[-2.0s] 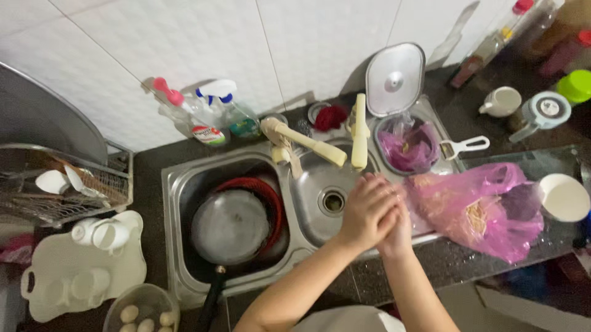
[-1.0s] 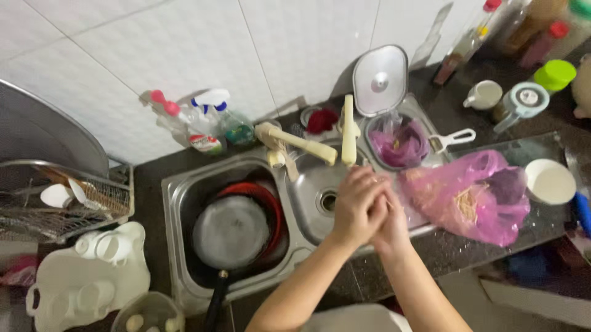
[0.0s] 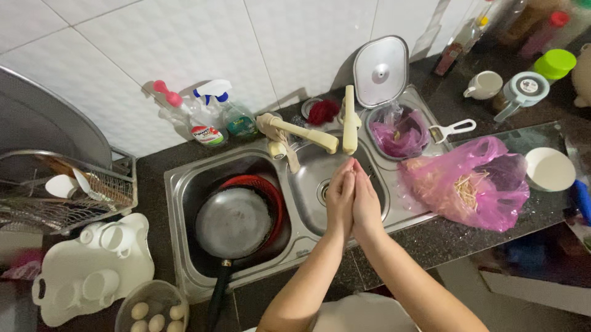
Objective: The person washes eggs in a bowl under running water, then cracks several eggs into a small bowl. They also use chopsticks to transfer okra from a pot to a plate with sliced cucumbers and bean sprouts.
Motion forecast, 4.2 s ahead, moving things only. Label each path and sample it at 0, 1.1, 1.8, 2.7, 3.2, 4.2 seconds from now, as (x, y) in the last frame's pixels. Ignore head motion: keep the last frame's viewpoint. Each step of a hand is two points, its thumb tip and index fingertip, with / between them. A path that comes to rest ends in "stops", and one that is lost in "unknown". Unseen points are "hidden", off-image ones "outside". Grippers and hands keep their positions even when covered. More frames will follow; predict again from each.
left hand: (351, 174)/(354, 162) (378, 202)/(375, 197) outside outside outside outside
right hand: (361, 173)/(353, 161) (382, 203)/(369, 195) outside outside outside outside

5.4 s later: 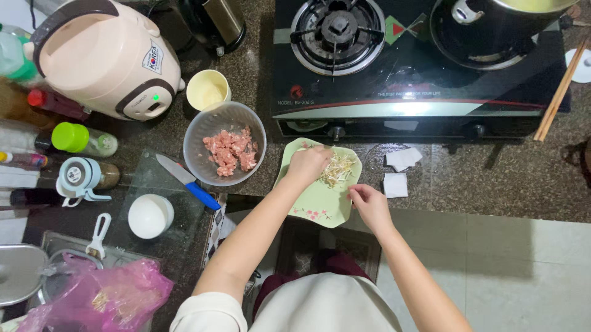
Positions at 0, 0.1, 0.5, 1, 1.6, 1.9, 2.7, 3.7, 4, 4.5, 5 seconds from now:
pink plastic bag of bean sprouts: (102, 297) (102, 297) (102, 297) (102, 297) (102, 297) (102, 297) (116, 315) outside (119, 327) (120, 318) outside
left hand: (327, 159)/(329, 155) (325, 155)/(327, 150) (294, 154)/(306, 153) (184, 247)/(205, 226) outside outside outside outside (105, 316)/(106, 305) (107, 308)/(108, 299) outside
right hand: (351, 190)/(349, 189) (350, 188)/(348, 182) (341, 182)/(342, 175) (226, 240)/(227, 233) outside outside (157, 295)/(146, 266) (99, 309)/(102, 310) (99, 318)/(100, 315) (121, 312)/(105, 317) outside

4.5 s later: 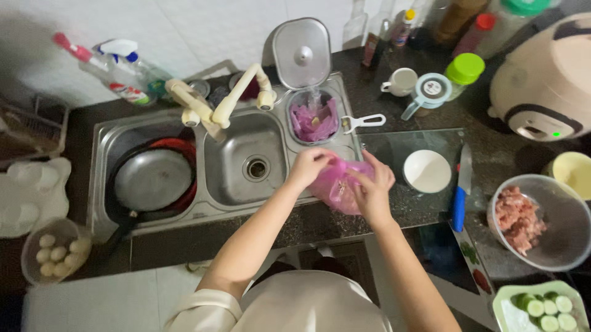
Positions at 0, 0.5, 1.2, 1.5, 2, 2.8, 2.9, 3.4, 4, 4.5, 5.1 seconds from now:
pink plastic bag of bean sprouts: (344, 184) (287, 189) outside outside outside outside stops
clear plastic bowl of eggs: (56, 253) (56, 253) (56, 253) (56, 253) (56, 253) (56, 253) (56, 253) (56, 253) (56, 253) (33, 206) (23, 208)
left hand: (327, 160)/(333, 157) (275, 170)/(279, 167) (103, 221)/(100, 211) outside outside outside outside (76, 199)/(79, 196) (82, 185)/(83, 176) (83, 215)/(81, 194) (83, 226)/(66, 195)
right hand: (354, 185)/(352, 176) (315, 198)/(312, 200) (72, 227)/(66, 222) (90, 202)/(87, 197) (55, 216)/(48, 208) (85, 196)/(88, 185) (87, 204)/(88, 192) (93, 207)/(91, 195) (92, 202)/(95, 201) (103, 196)/(116, 177) (114, 196)/(122, 192)

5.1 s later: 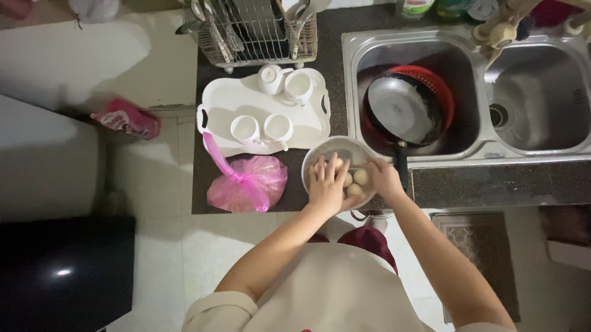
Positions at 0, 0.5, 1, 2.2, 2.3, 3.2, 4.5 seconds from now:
clear plastic bowl of eggs: (340, 173) (350, 177) (408, 180) (532, 178) (538, 176) (590, 169) (495, 147)
metal spoon: hidden hidden hidden outside outside hidden (579, 148)
cream tap handle: (501, 35) (501, 35) (501, 35) (501, 35) (501, 35) (501, 35) (450, 89)
left hand: (359, 197)/(347, 161) (364, 204)/(365, 165) (426, 213)/(436, 163) (590, 202)/outside outside outside (428, 92)/(448, 101)
right hand: (370, 166)/(369, 161) (389, 178)/(388, 174) (458, 190)/(452, 186) outside outside outside (569, 168)/(565, 161)

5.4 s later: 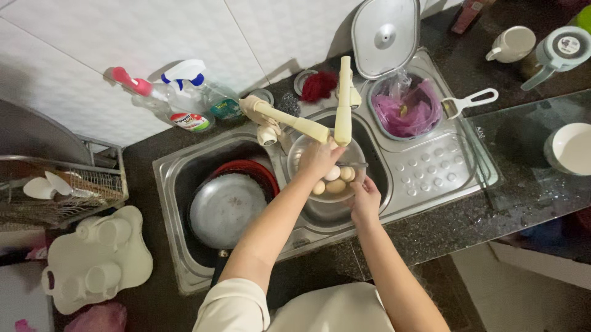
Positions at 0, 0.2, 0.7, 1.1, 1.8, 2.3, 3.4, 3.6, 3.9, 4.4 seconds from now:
metal spoon: (356, 165) (356, 172) (350, 168) (345, 163) (486, 139) (483, 157) stops
left hand: (343, 151)/(334, 144) (343, 165)/(344, 149) (303, 160)/(305, 157) (289, 170)/(298, 164) (287, 168)/(309, 165) (295, 165)/(315, 166) (290, 174)/(309, 171) (294, 173)/(313, 169) (289, 171)/(301, 174) (261, 164)/(279, 161)
right hand: (353, 183)/(356, 174) (355, 182)/(357, 172) (360, 179)/(359, 175) (350, 165)/(356, 153) (490, 162)/(486, 165) (357, 172)/(354, 155) (312, 199)/(312, 166) (308, 187)/(313, 160) (334, 154)/(337, 149) (355, 173)/(344, 171)

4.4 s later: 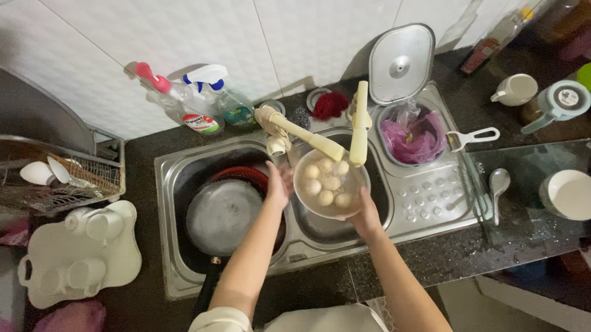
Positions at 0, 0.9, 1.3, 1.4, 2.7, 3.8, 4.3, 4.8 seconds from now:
clear plastic bowl of eggs: (331, 183) (326, 182) (263, 205) (236, 218) (149, 261) (142, 260) stops
cream tap handle: (276, 147) (283, 129) (268, 141) stops
left hand: (267, 160)/(284, 160) (288, 138)/(285, 136) (248, 191)/(253, 178) (227, 205)/(231, 191) (222, 251)/(217, 217) (222, 224)/(218, 203) (208, 216)/(198, 211) (207, 228)/(200, 209)
right hand: (363, 184)/(349, 180) (370, 192)/(357, 183) (327, 196)/(313, 188) (303, 199)/(291, 197) (241, 222)/(251, 204) (271, 224)/(269, 222) (278, 225)/(276, 224) (285, 223)/(282, 222)

